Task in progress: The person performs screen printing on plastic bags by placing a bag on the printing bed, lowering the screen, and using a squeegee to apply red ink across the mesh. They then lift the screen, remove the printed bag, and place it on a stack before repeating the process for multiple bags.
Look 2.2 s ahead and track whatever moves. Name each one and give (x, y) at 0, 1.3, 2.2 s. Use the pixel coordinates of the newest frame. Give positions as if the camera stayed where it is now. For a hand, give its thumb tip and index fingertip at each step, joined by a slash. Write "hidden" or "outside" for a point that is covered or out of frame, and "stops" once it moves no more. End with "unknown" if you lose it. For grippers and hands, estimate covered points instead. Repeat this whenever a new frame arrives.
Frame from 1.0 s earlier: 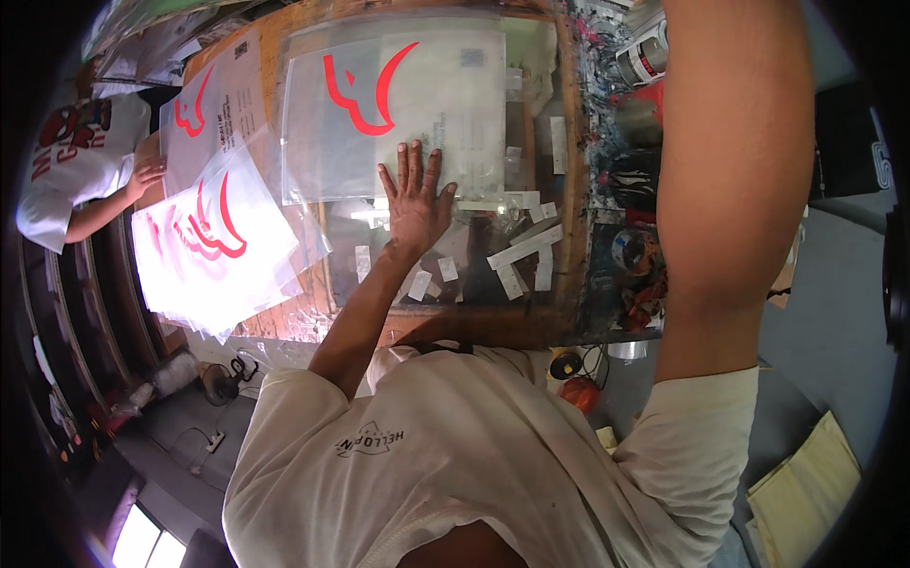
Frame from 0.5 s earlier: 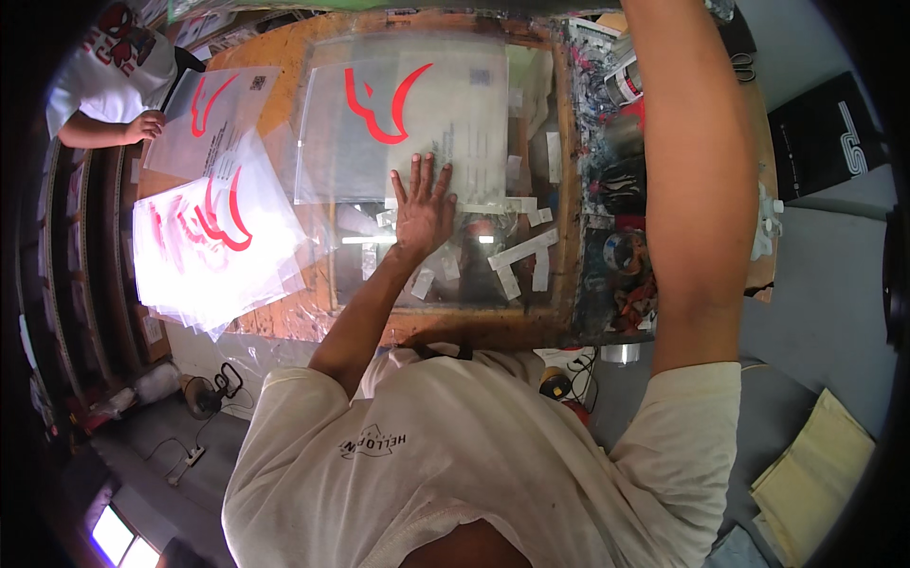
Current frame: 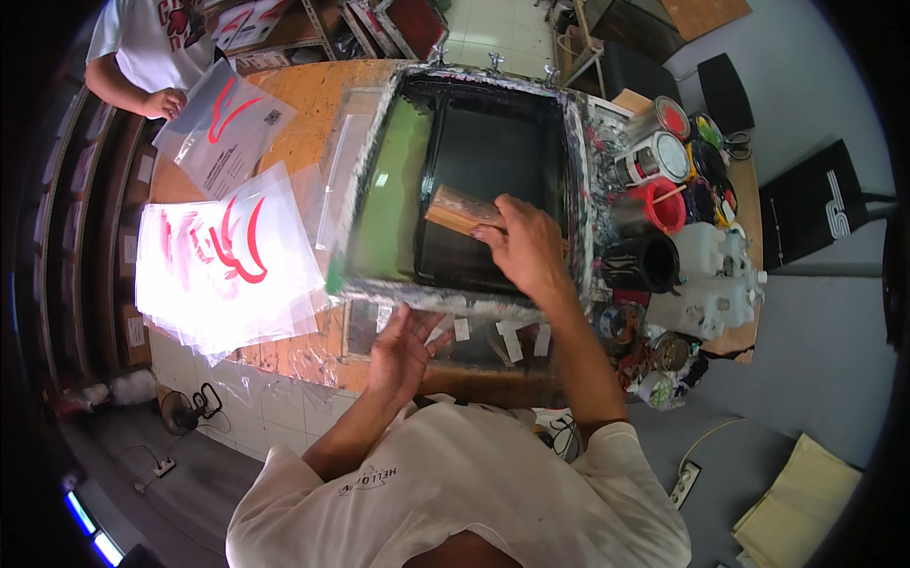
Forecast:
wooden squeegee: (473, 216) (471, 292) (470, 258)
right hand: (480, 225)/(499, 202) (471, 307)/(458, 280) (493, 274)/(474, 244)

